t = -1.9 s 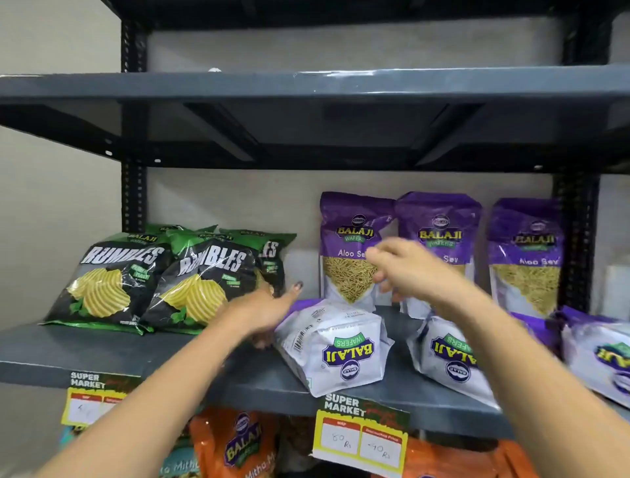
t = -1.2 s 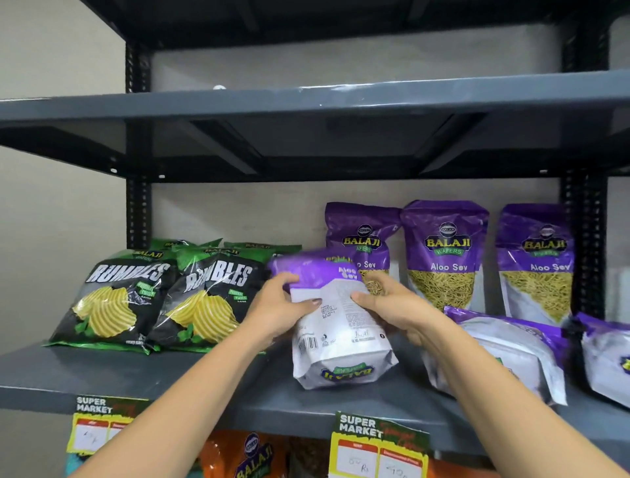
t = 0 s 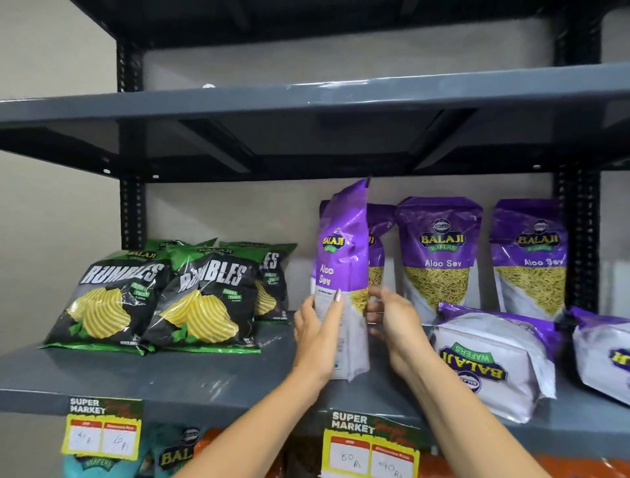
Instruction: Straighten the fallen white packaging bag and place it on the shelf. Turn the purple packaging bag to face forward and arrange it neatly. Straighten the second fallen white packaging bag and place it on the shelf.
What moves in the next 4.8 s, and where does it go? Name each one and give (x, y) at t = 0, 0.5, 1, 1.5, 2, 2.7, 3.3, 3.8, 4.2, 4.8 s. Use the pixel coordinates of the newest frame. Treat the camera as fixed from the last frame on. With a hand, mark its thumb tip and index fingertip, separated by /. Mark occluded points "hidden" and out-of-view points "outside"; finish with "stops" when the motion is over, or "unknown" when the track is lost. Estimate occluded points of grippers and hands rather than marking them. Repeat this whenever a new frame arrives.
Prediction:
purple and white Aloo Sev bag: (344, 281) (339, 276) (331, 277) (329, 281) (315, 285) stops
purple and white Aloo Sev bag: (495, 358) (495, 358) (495, 358) (495, 358) (495, 358) (483, 357) (467, 320) (441, 277) (439, 274) (455, 274)
left hand: (341, 296)/(326, 290) (320, 303)/(323, 295) (304, 291)/(319, 294) (327, 335)/(316, 302) (313, 332)/(271, 281) (475, 313)/(467, 335) (459, 301)/(408, 286) (446, 316)/(397, 269) (480, 313)/(444, 282) (478, 296)/(438, 298)
right hand: (379, 289)/(363, 289) (366, 271)/(363, 273) (352, 279)/(362, 266) (332, 326)/(344, 299) (328, 336)/(353, 291) (519, 319)/(542, 342) (489, 321)/(516, 287) (469, 330)/(503, 267) (526, 280)/(493, 286) (475, 308)/(497, 291)

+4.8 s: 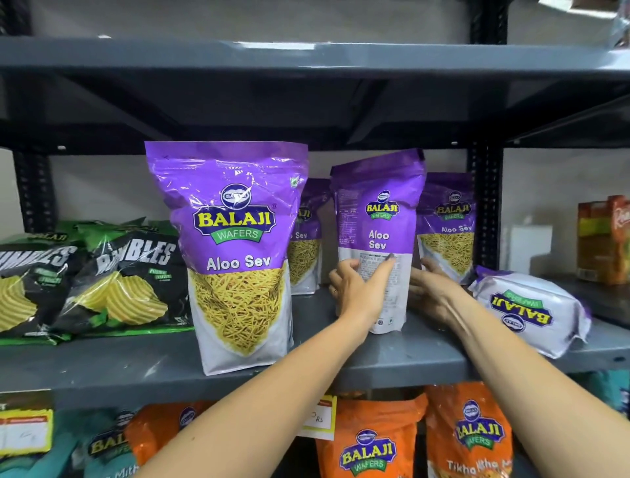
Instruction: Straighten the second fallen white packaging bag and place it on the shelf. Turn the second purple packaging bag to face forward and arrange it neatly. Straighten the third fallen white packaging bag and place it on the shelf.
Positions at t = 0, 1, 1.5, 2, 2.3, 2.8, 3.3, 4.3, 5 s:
purple and white Aloo Sev bag: (378, 241) (377, 244) (381, 245) (376, 251) (368, 250) stops
purple and white Aloo Sev bag: (530, 311) (530, 311) (530, 311) (530, 311) (530, 311) (519, 312) (517, 279) (499, 236) (511, 239)
left hand: (392, 258)/(361, 264) (323, 249)/(334, 254) (374, 261)/(365, 256) (362, 268)/(355, 261) (400, 293)/(342, 259) (500, 267)/(465, 275) (513, 280)/(472, 263) (522, 287)/(491, 255) (509, 257)/(482, 264)
right hand: (395, 271)/(415, 255) (382, 278)/(411, 260) (381, 303)/(392, 266) (375, 314)/(389, 269) (413, 278)/(436, 245) (545, 280)/(567, 315) (545, 267)/(575, 261) (593, 244)/(538, 256) (514, 276)/(507, 260)

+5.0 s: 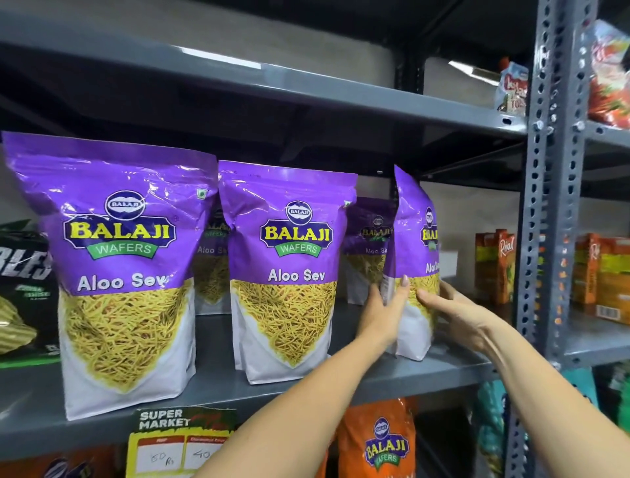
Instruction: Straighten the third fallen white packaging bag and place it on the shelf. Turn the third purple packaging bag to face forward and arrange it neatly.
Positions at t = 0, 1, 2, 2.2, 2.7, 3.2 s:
purple and white Aloo Sev bag: (413, 264) (416, 266) (393, 265) stops
left hand: (412, 280)/(393, 286) (377, 278)/(380, 282) (286, 323)/(251, 282) (291, 325)/(248, 279) (299, 328)/(254, 277) (84, 280)/(53, 262)
right hand: (416, 298)/(414, 282) (400, 301)/(425, 279) (343, 294)/(361, 266) (294, 311)/(329, 257) (306, 313)/(341, 259) (123, 322)/(195, 266)

